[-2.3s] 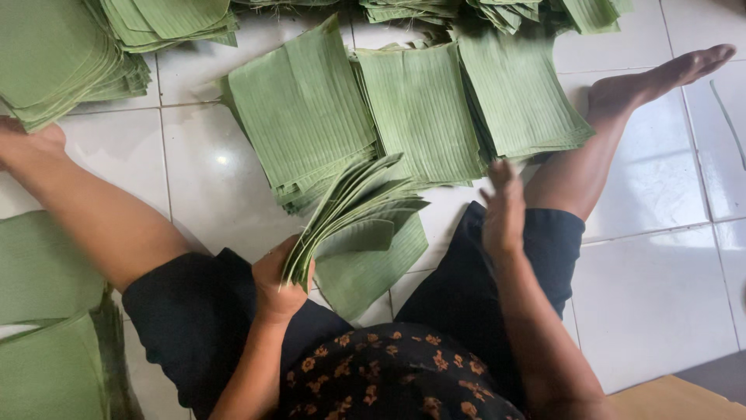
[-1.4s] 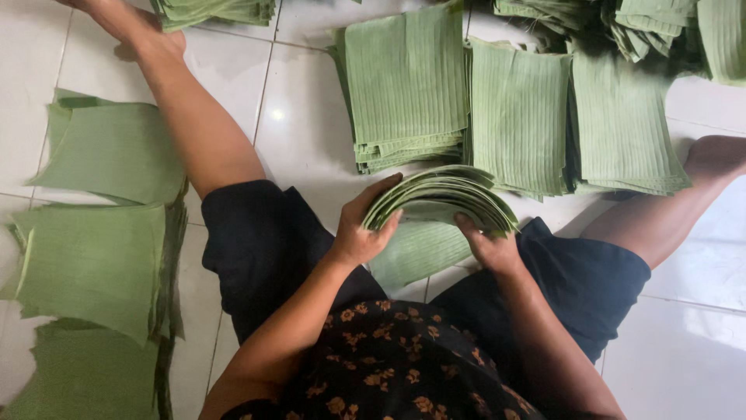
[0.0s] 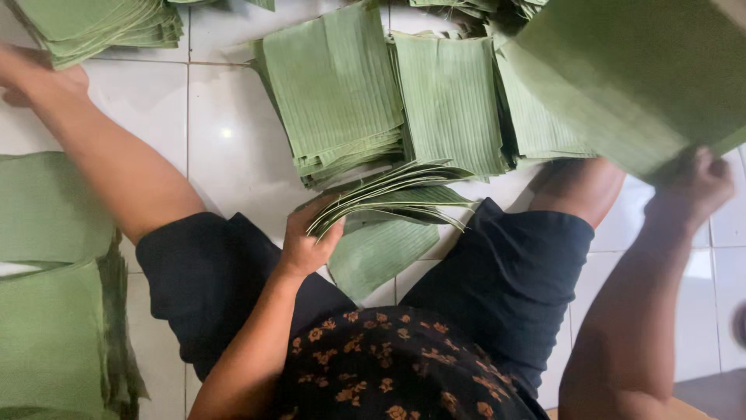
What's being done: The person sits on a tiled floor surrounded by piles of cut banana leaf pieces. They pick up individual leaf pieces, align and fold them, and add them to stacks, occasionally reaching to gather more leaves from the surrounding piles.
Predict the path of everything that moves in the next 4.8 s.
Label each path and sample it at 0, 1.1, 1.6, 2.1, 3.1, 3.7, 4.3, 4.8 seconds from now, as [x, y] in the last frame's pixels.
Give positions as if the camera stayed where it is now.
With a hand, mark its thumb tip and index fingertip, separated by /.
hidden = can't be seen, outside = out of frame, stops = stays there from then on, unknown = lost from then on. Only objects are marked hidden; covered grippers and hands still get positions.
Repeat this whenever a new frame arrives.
bundle of banana leaf pieces: [390, 196] [386, 181] [366, 185] [358, 192] [364, 174] [385, 196] [367, 190] [356, 191]
wide banana leaf pieces: [629, 76] [544, 92] stops
pale banana leaf piece: hidden hidden hidden [420, 162] [460, 110] [444, 104] stops
left hand: [341, 216]/[343, 199] [332, 212]/[325, 194] [335, 214]/[332, 192] [338, 212]/[335, 194] [325, 211]/[323, 200] [349, 225]/[329, 186] [340, 210]/[334, 178] [349, 213]/[333, 175]
right hand: [697, 138]/[691, 142] [483, 176]/[440, 158] [407, 187]/[401, 169] [498, 131]/[506, 114] [477, 172]/[470, 167] [407, 221]/[406, 190] [407, 184]/[402, 153] [395, 185]/[385, 173]

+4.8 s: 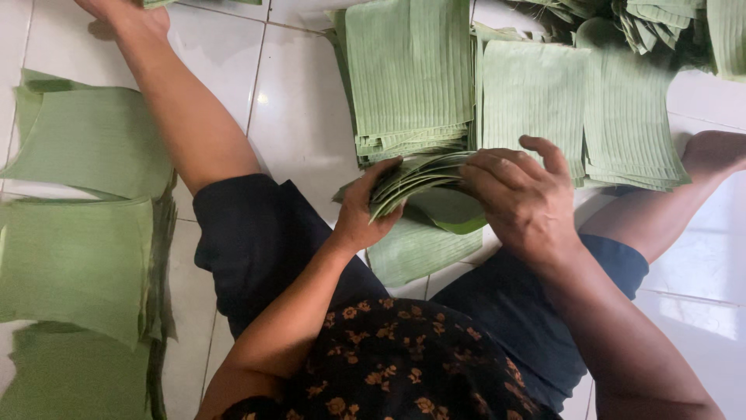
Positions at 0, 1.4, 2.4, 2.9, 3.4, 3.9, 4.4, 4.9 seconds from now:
bundle of banana leaf pieces: [422, 181] [413, 177] [445, 178] [452, 174] [422, 186] [418, 186] [425, 196] [405, 205]
left hand: [404, 202]/[398, 160] [358, 183]/[357, 169] [398, 197]/[399, 166] [397, 198]/[399, 172] [405, 204]/[403, 173] [409, 209]/[405, 168] [407, 218]/[404, 166] [401, 220]/[404, 178]
right hand: [469, 183]/[463, 169] [551, 182]/[551, 185] [454, 195]/[453, 182] [493, 197]/[492, 156] [453, 185]/[451, 167] [457, 190]/[448, 167] [482, 195]/[476, 183] [639, 161]/[638, 156]

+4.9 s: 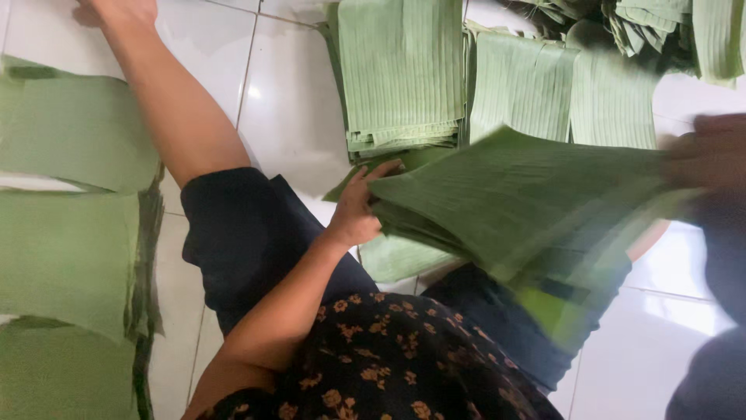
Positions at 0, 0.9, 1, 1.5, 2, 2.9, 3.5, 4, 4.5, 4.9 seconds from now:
bundle of banana leaf pieces: [396, 201] [409, 209] [411, 208] [423, 212] [433, 210] [442, 200] [451, 200] [469, 196] [458, 229] [463, 219]
split banana leaf pieces: [536, 204] [625, 90] [567, 101] [521, 111] stops
left hand: [392, 216]/[395, 174] [374, 203]/[372, 184] [373, 203]/[373, 183] [382, 212]/[387, 189] [390, 208]/[402, 183] [397, 204]/[398, 201] [393, 211]/[399, 187] [435, 255]/[439, 210] [451, 241]/[453, 207] [448, 243]/[433, 178]
right hand: [623, 157]/[622, 152] [648, 156]/[638, 156] [564, 161]/[553, 161] [515, 221]/[506, 193] [436, 228]/[446, 198] [465, 202]/[463, 197] [466, 211]/[460, 204] [484, 189]/[474, 185] [462, 203]/[456, 201] [469, 197]/[457, 191]

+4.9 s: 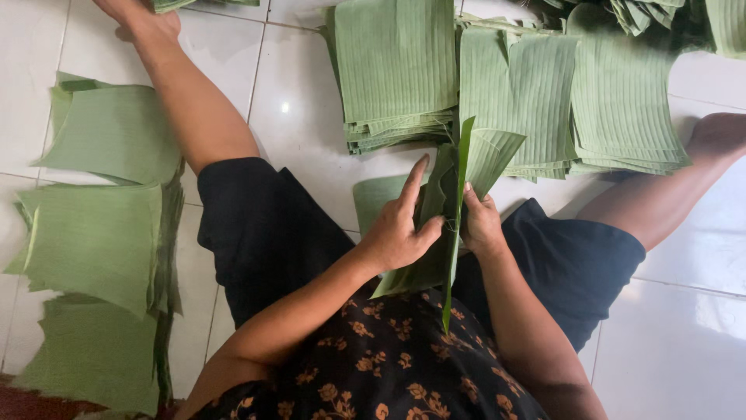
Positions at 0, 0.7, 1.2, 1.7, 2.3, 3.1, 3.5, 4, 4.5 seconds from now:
bundle of banana leaf pieces: [457, 204] [435, 203] [426, 210] [434, 209] [433, 212] [399, 222] [282, 173] [112, 227] [98, 239]
single banana leaf piece: [379, 201] [379, 201] [379, 201] [379, 201] [379, 201] [379, 201] [379, 201] [379, 201] [375, 230]
single banana leaf piece: hidden hidden [156, 128] [131, 129] [114, 134] stops
left hand: [434, 224]/[420, 161] [391, 192]/[385, 187] [113, 159]/[97, 145] [104, 154]/[91, 150] [289, 172]/[241, 137] [353, 226]/[358, 205] [248, 208]/[241, 192] [104, 260]/[94, 256] [136, 243]/[93, 243]
right hand: [468, 184]/[456, 180] [460, 194]/[451, 190] [441, 203]/[446, 207] [451, 209]/[448, 199] [466, 205]/[471, 196] [430, 224]/[425, 209] [415, 227]/[410, 214] [436, 203]/[432, 172] [434, 194]/[441, 183]

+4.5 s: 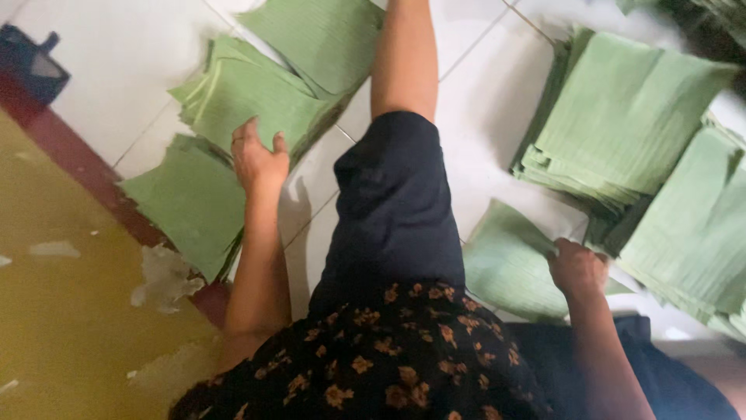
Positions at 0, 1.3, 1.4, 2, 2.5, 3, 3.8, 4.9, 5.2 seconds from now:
single banana leaf piece: [525, 266] [456, 166] [485, 176] [714, 239] [697, 227] outside stops
thick bundle of banana leaf pieces: hidden hidden hidden hidden hidden outside outside outside [638, 167]
left hand: [282, 133]/[250, 112] [401, 166]/[410, 156] [427, 166]/[436, 160] [509, 235]/[525, 217] [491, 228]/[503, 212] [494, 233]/[505, 218] [489, 253]/[494, 239] [548, 163]/[536, 89] [582, 195]/[634, 175]
right hand: [544, 251]/[556, 246] [520, 178]/[600, 129] [539, 182]/[610, 122] [684, 301]/[689, 302] [660, 289]/[620, 288] [603, 231]/[625, 213] [580, 16]/outside outside [694, 233]/[670, 222]

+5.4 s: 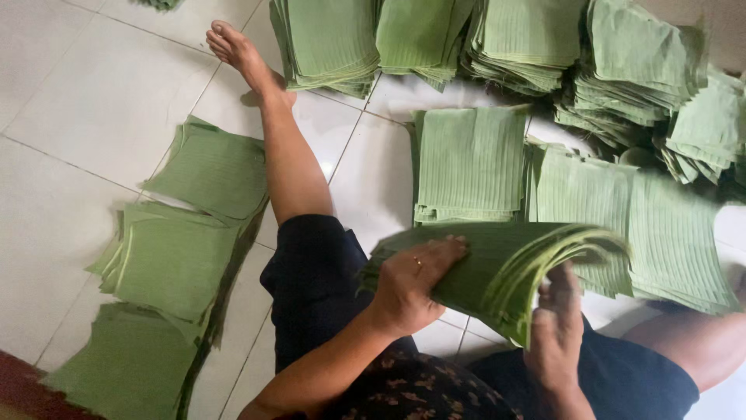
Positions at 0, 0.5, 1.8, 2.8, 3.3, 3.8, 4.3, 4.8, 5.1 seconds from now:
thick bundle of banana leaf pieces: [495, 268] [499, 273] [488, 235] [480, 233] [470, 242] [479, 245] [479, 247] [497, 248] [481, 242]
small bunch of banana leaf pieces: hidden hidden hidden hidden [618, 247] outside [690, 258] [683, 225] [683, 225]
left hand: [451, 276]/[458, 250] [454, 282]/[454, 244] [443, 254]/[435, 221] [446, 259]/[436, 219] [447, 259]/[439, 223] [435, 248]/[434, 232] [432, 250]/[431, 232] [437, 251]/[440, 238] [434, 252]/[432, 233]
right hand: [545, 313]/[563, 262] [504, 301]/[512, 279] [491, 264]/[485, 247] [488, 261]/[490, 251] [608, 200]/[611, 188] outside outside [519, 301]/[566, 269] [489, 265]/[497, 240]

